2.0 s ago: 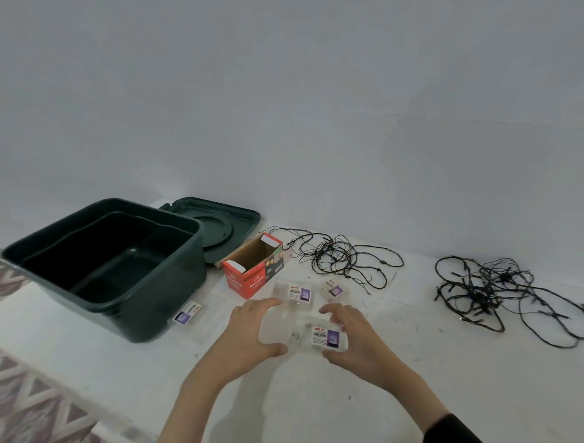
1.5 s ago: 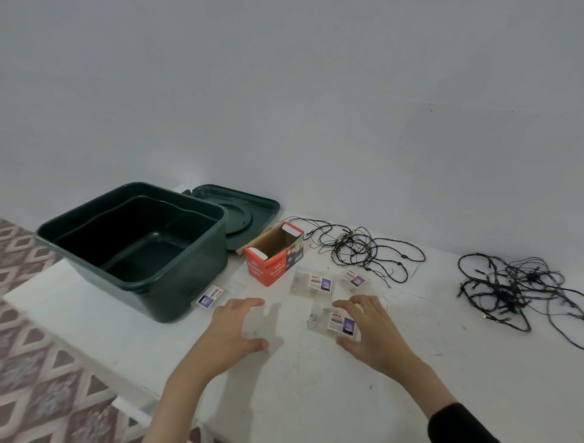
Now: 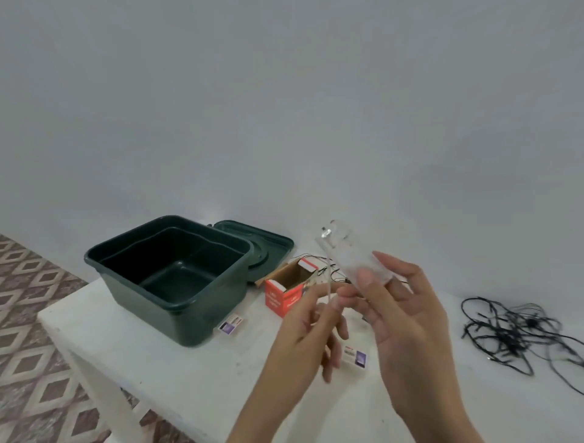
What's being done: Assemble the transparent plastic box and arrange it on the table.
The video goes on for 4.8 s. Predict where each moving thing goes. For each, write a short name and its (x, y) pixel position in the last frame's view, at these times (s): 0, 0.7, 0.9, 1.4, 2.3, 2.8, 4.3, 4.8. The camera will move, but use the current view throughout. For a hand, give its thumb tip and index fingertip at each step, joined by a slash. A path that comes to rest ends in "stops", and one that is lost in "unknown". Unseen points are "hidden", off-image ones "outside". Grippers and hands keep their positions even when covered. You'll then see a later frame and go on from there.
clear battery pack with wire lights: (351, 254) (398, 341) (379, 309) (374, 296) (423, 271) (389, 350) (399, 286) (402, 283)
left hand: (349, 295)/(359, 293) (398, 329)/(396, 304) (376, 295)/(389, 292) (359, 290)/(382, 296) (383, 346)/(410, 347) (372, 288)/(373, 304) (375, 302)/(383, 319) (386, 321)/(379, 337)
right hand: (363, 274)/(368, 255) (417, 337)/(390, 308) (413, 328)/(385, 292) (394, 309)/(377, 267) (431, 280)/(434, 256) (409, 355)/(391, 325) (445, 307)/(405, 273) (401, 291)/(405, 272)

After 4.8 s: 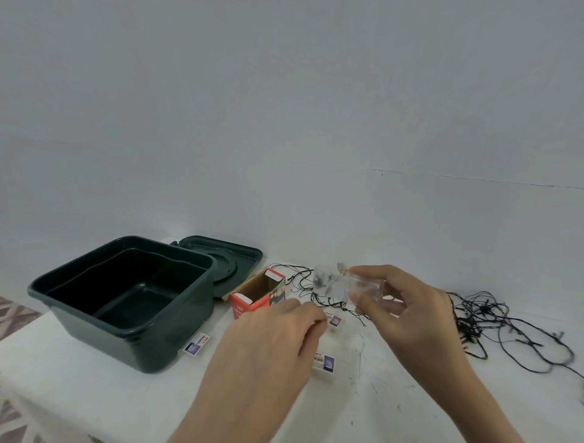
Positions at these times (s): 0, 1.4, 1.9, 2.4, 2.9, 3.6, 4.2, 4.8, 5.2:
clear battery pack with wire lights: (345, 286) (345, 295) (327, 339) (336, 280) (316, 345) (359, 273) (314, 356) (339, 276) (346, 275)
left hand: (327, 325)/(325, 341) (331, 336)/(331, 351) (328, 292)/(330, 296) (319, 329)/(336, 325) (307, 289)/(304, 301) (309, 333)/(325, 343) (317, 293)/(313, 292) (304, 317)/(322, 319) (314, 325)/(320, 329)
right hand: (346, 294)/(347, 276) (350, 303)/(356, 296) (344, 352)/(349, 326) (349, 290)/(358, 281) (324, 349)/(322, 333) (387, 289)/(386, 279) (325, 361)/(324, 341) (342, 288)/(361, 286) (361, 292)/(357, 290)

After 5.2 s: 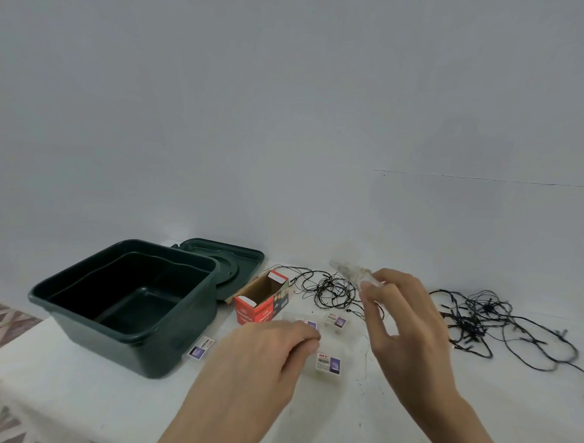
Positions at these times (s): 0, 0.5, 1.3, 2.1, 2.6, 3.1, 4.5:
clear battery pack with wire lights: (356, 277) (317, 363) (363, 282) (341, 295) (341, 303) (335, 333) (306, 355)
left hand: (326, 328)/(331, 332) (313, 299)/(310, 309) (336, 346)/(331, 346) (322, 330)/(337, 332) (320, 342)/(322, 347) (316, 325)/(326, 321) (318, 358)/(315, 346)
right hand: (370, 293)/(366, 291) (336, 387)/(339, 360) (370, 296)/(365, 288) (368, 318)/(369, 299) (350, 314)/(354, 306) (365, 358)/(362, 328) (307, 378)/(317, 346)

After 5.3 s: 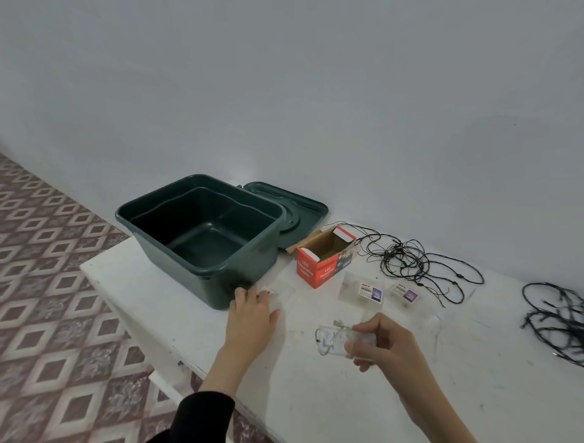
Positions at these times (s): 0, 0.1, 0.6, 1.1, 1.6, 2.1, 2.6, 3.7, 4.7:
clear battery pack with wire lights: (345, 342) (347, 343) (366, 295) (388, 301) (387, 320) hidden hidden hidden hidden
clear plastic box with purple label: (272, 296) (275, 299) (311, 296) (342, 320) (377, 352) (379, 343) (382, 343) (386, 350) (376, 328)
left hand: (276, 302)/(265, 285) (278, 304)/(264, 290) (334, 292)/(302, 272) (377, 311)/(330, 281) (376, 313)/(363, 292) (379, 314)/(364, 291) (370, 305)/(379, 283) (370, 302)/(375, 286) (366, 295)/(360, 273)
right hand: (345, 350)/(355, 341) (349, 351)/(357, 342) (375, 304)/(382, 302) (374, 316)/(401, 310) (401, 325)/(415, 328) (408, 345)/(391, 358) (441, 330)/(444, 303) (420, 365)/(432, 315) (416, 341)/(399, 307)

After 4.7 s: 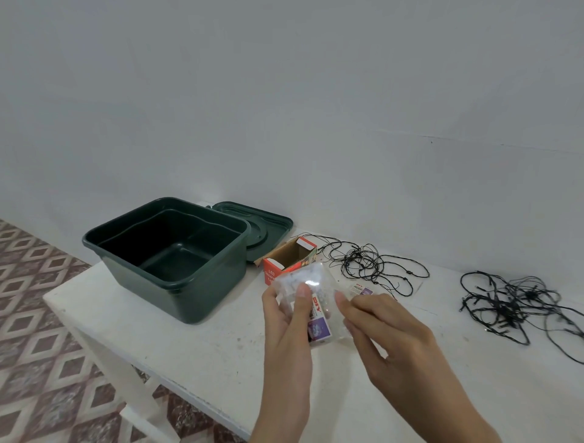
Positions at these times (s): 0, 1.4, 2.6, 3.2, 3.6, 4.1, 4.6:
clear plastic box with purple label: (312, 306) (342, 322) (311, 317) (294, 315) (294, 314) (284, 323) (262, 312)
clear plastic box with purple label: (348, 328) (348, 328) (348, 328) (348, 328) (348, 328) (348, 328) (310, 333)
clear plastic box with purple label: (330, 292) (330, 292) (330, 292) (330, 292) (330, 292) (330, 292) (304, 291)
clear plastic box with purple label: (362, 291) (362, 291) (362, 291) (362, 291) (362, 291) (362, 291) (341, 302)
left hand: (306, 283)/(304, 267) (347, 357)/(337, 295) (322, 331)/(306, 286) (301, 326)/(282, 299) (309, 325)/(282, 291) (352, 314)/(332, 280) (320, 323)/(305, 292)
right hand: (349, 317)/(335, 292) (352, 358)/(349, 283) (349, 334)/(365, 288) (371, 335)/(383, 317) (372, 339)/(383, 320) (366, 302)/(378, 279) (326, 316)/(332, 301)

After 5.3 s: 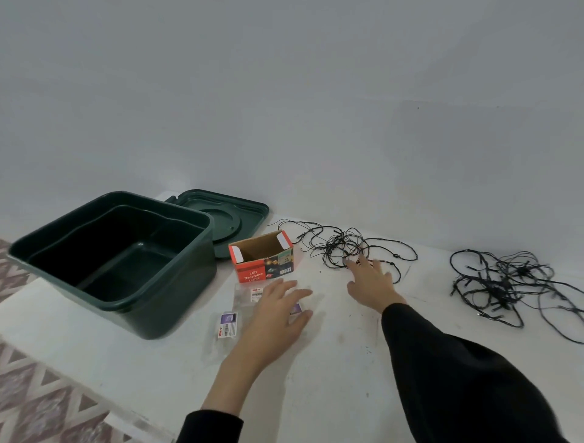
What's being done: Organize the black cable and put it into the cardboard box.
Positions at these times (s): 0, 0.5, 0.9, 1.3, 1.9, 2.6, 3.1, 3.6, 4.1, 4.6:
clear plastic box with purple label: (271, 344) (259, 345) (259, 345) (259, 345) hidden hidden hidden hidden hidden hidden
tangled black cable: (345, 247) (365, 288) (432, 337) (475, 349) (456, 333) (515, 376) (527, 385) (565, 386) outside outside
left hand: (311, 304)/(313, 282) (358, 311)/(363, 284) (412, 299)/(419, 306) (498, 288)/(492, 221) (393, 202)/(411, 213) outside (364, 34)/(383, 44) outside outside outside
right hand: (355, 282)/(346, 258) (399, 345)/(384, 340) (516, 260)/(511, 246) outside outside outside outside outside outside outside

